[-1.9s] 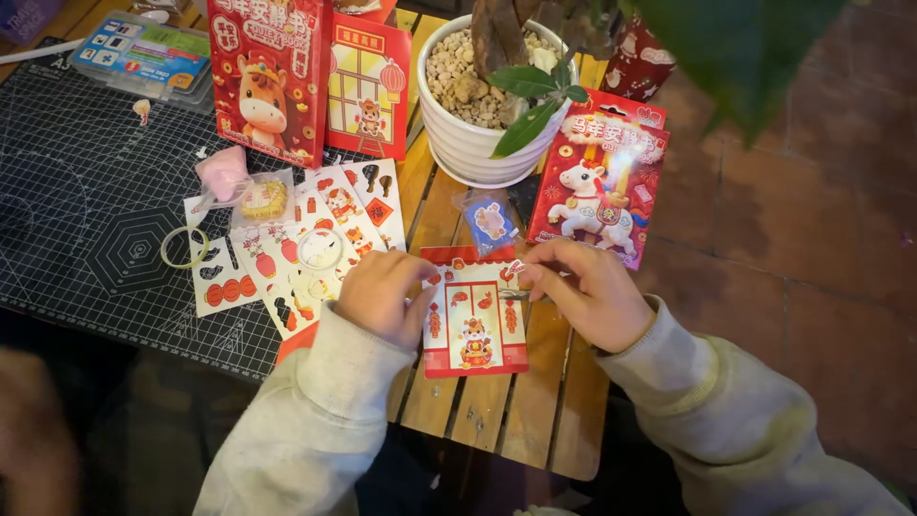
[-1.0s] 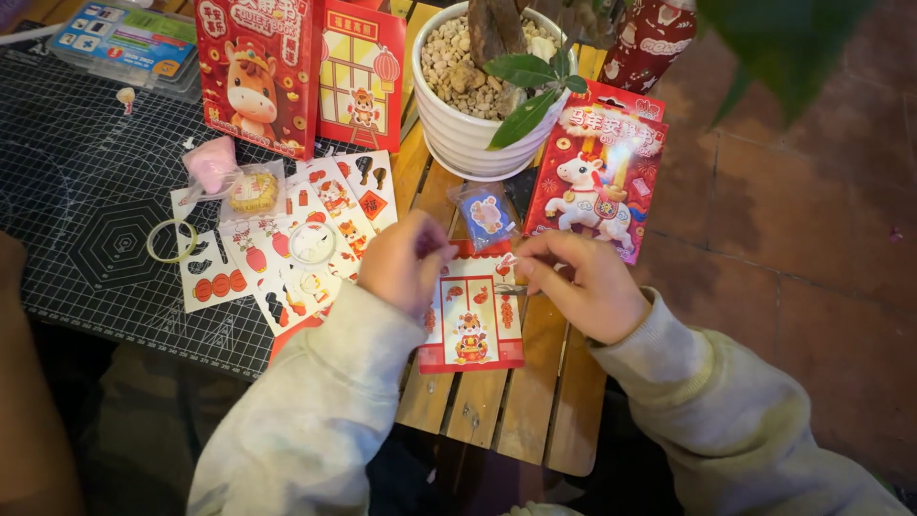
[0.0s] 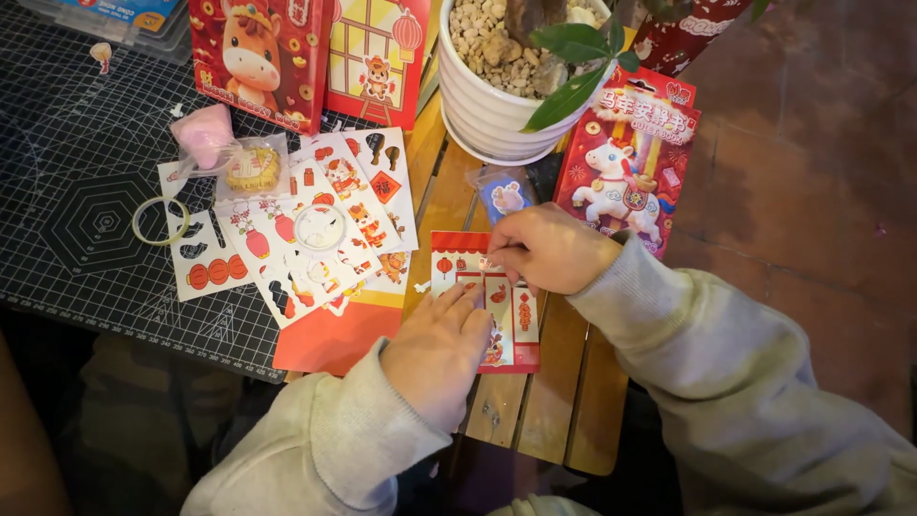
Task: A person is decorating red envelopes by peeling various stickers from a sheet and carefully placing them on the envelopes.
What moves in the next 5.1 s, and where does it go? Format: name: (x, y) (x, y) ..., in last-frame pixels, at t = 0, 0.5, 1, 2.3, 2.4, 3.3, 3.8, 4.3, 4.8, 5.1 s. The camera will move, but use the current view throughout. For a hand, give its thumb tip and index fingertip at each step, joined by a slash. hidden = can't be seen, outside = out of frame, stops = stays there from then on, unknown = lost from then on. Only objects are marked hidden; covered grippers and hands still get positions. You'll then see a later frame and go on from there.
small round lantern sticker: (484, 264) (481, 263) (481, 262) hidden hidden (526, 265) (522, 264) (507, 268) (494, 267) (492, 267)
left hand: (454, 380)/(478, 329) (456, 381)/(477, 332) (456, 374)/(474, 331) (428, 240)/(419, 243) (430, 241)/(422, 246) (520, 273)/(508, 260) (463, 284)/(473, 251) (470, 314)/(466, 242) (468, 318)/(462, 229) (467, 317)/(460, 230)
right hand: (497, 254)/(498, 268) (485, 249)/(493, 251) (485, 249)/(496, 249) (489, 297)/(479, 269) (489, 289)/(483, 274) (531, 280)/(528, 277) (531, 262)/(526, 259) (525, 264)/(527, 258) (508, 265)/(513, 258) (503, 259)/(509, 256)

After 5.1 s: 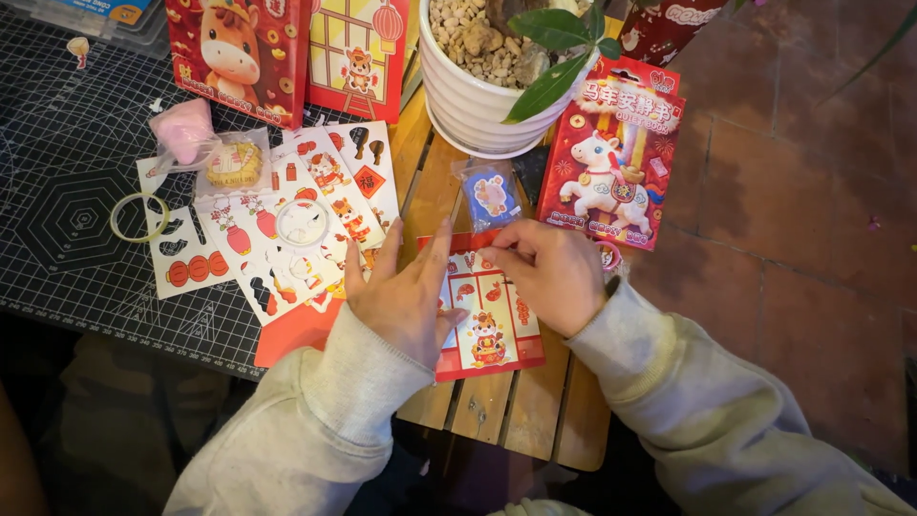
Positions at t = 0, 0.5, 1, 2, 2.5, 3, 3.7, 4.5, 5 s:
white double-sided tape roll: (302, 222) (302, 222) (301, 223) (464, 243) (516, 296) (503, 309) (505, 277) (482, 279) (484, 300)
left hand: (456, 312)/(447, 224) (402, 234)/(391, 200) (304, 242)/(282, 245) (437, 264)/(435, 264) (500, 312)/(499, 299) (460, 317)/(485, 307) (493, 296)/(503, 294) (487, 297)/(492, 297) (487, 318)/(482, 320)
right hand: (491, 253)/(497, 250) (524, 265)/(521, 255) (515, 263)/(519, 262) (532, 267)/(532, 226) (538, 299)/(537, 280) (532, 298)/(525, 292) (539, 272)/(538, 249) (511, 294)/(496, 259) (499, 316)/(496, 317)

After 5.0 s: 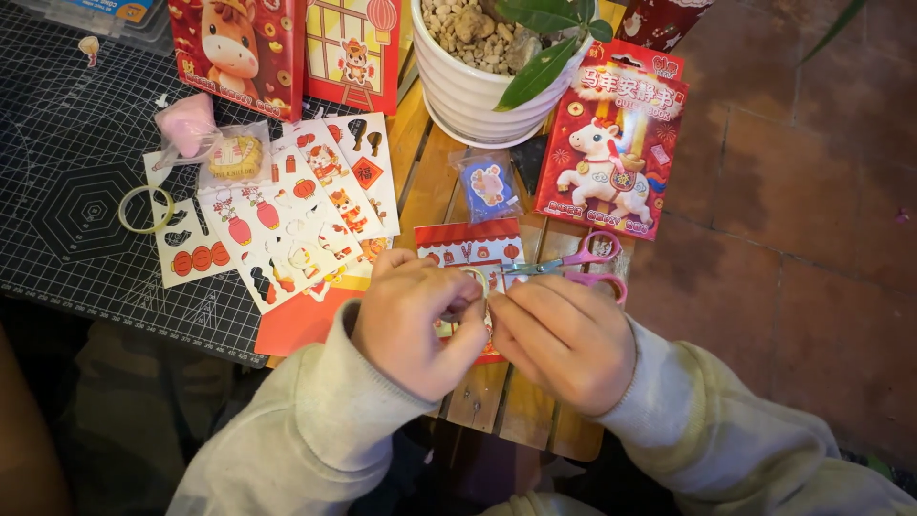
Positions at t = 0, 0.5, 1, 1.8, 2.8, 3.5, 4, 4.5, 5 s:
white double-sided tape roll: (471, 287) (496, 314) (499, 297) hidden (295, 228) stops
small piece of white tape: hidden hidden hidden (614, 213) (509, 247) (514, 247) (492, 239) (488, 244) (496, 252)
left hand: (479, 306)/(474, 308) (495, 318)/(502, 312) (499, 298)/(511, 307) (339, 230)/(342, 232) (512, 257)/(483, 248) (518, 248)/(491, 246) (487, 252)/(492, 262) stops
right hand: (491, 304)/(488, 305) (505, 303)/(511, 315) (509, 318)/(520, 299) (623, 224)/(623, 227) (557, 286)/(511, 250) (547, 274)/(513, 250) (555, 271)/(502, 248) (558, 288)/(504, 256) (537, 306)/(502, 243)

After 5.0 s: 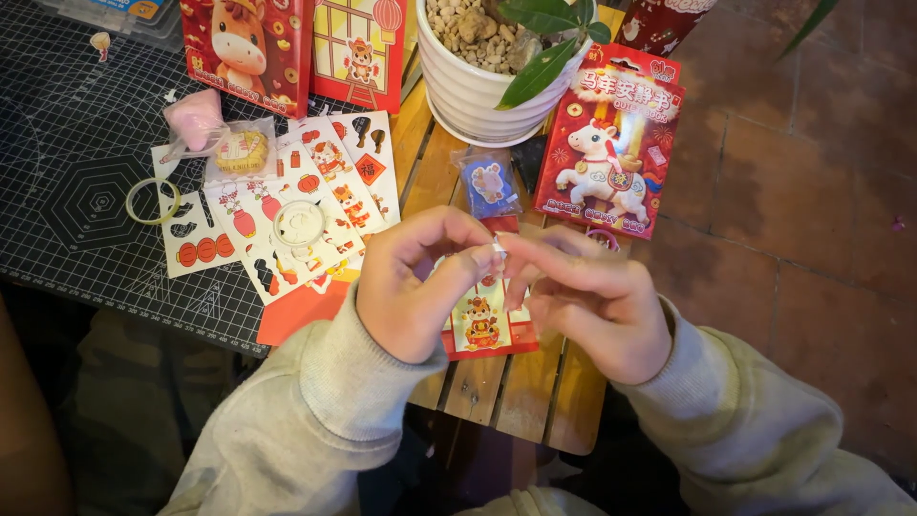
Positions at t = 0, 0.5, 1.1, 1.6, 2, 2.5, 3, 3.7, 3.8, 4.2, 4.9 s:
small round lantern sticker: hidden hidden hidden hidden hidden (515, 259) (508, 246) (498, 252) (497, 252) (505, 248) (512, 251)
small piece of white tape: (497, 248) (521, 266) (522, 266) (567, 229) (565, 228) (566, 239) (562, 237) (527, 253) (528, 251) (519, 255) (515, 253)
left hand: (486, 253)/(492, 262) (506, 272)/(510, 283) (507, 269)/(517, 278) (481, 244)/(476, 243) (475, 253)/(479, 239) (507, 255)/(510, 234) (501, 245)/(512, 239) (496, 237)/(511, 233) (492, 235)/(510, 231) (495, 248)/(511, 226) (498, 262)/(513, 212)
right hand: (537, 302)/(504, 239) (536, 268)/(537, 258) (540, 266)/(540, 266) (580, 232)/(581, 228) (576, 231)/(578, 229) (569, 246)/(575, 245) (564, 246)/(567, 242) (535, 263)/(537, 246) (536, 261)/(537, 245) (527, 260)/(526, 245) (517, 264)/(515, 252)

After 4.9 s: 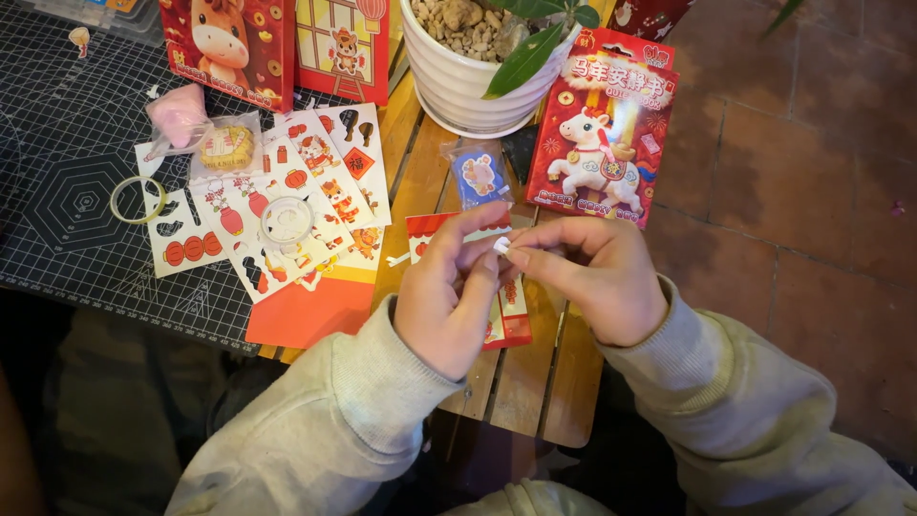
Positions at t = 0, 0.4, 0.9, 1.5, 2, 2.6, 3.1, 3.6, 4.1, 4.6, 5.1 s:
small round lantern sticker: (502, 245) (500, 247) (496, 248) (501, 265) (499, 259) (508, 257) (505, 262) (510, 270) (508, 285) (509, 289) (520, 262)
left hand: (487, 257)/(502, 205) (491, 266)/(489, 210) (488, 264)/(481, 202) (493, 255)/(483, 202) (475, 240)/(483, 212) (501, 258)/(497, 267) (489, 252)/(483, 273) (501, 284)/(494, 295) (501, 292)/(485, 303) (497, 294)/(489, 305) (339, 232)/(339, 242)
right hand: (507, 258)/(505, 247) (512, 258)/(509, 245) (507, 263)/(522, 260) (514, 248)/(506, 235) (512, 239)/(507, 231) (520, 262)/(514, 256) (519, 258)/(513, 257) (521, 275)/(519, 274) (518, 283)/(522, 296) (517, 287)/(521, 303) (533, 264)/(530, 269)

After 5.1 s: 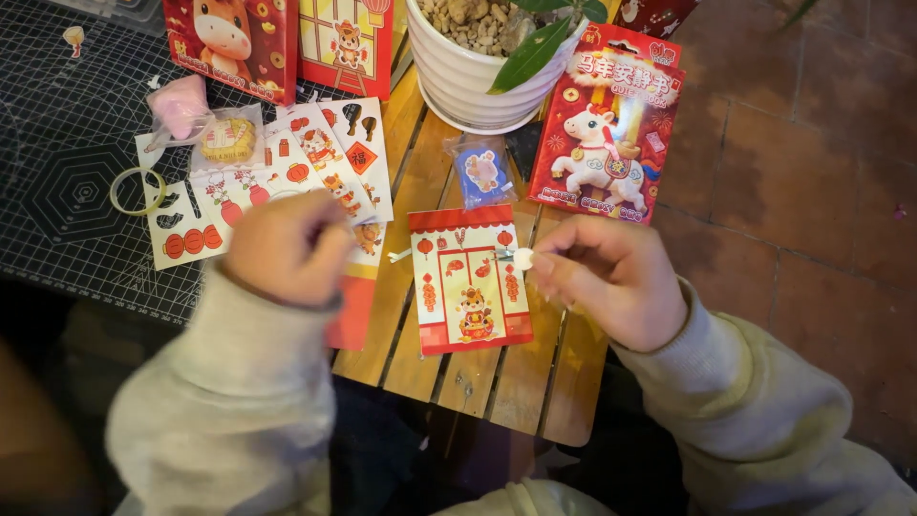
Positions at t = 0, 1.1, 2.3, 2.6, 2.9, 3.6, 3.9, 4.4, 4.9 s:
red and white decorated envelope: (470, 278) (470, 278) (470, 278) (470, 278) (470, 278) (470, 278) (468, 269) (419, 209) (465, 175)
small round lantern sticker: (523, 259) (505, 274) (483, 221) (487, 222) (486, 223) (483, 226) (481, 228) (438, 143) (494, 124)
left hand: (342, 227)/(341, 236) (497, 271)/(489, 291) (475, 258)/(457, 203) (476, 265)/(454, 201) (475, 263)/(454, 202) (474, 261)/(454, 201) (462, 245)/(453, 192) (411, 160)/(407, 111) (431, 171)/(424, 127)
right hand: (536, 262)/(533, 266) (513, 282)/(513, 270) (492, 216)/(485, 220) (494, 208)/(488, 213) (493, 215)/(490, 214) (509, 256)/(481, 231) (553, 242)/(514, 224) (492, 226)/(496, 192) (502, 194)/(509, 173)

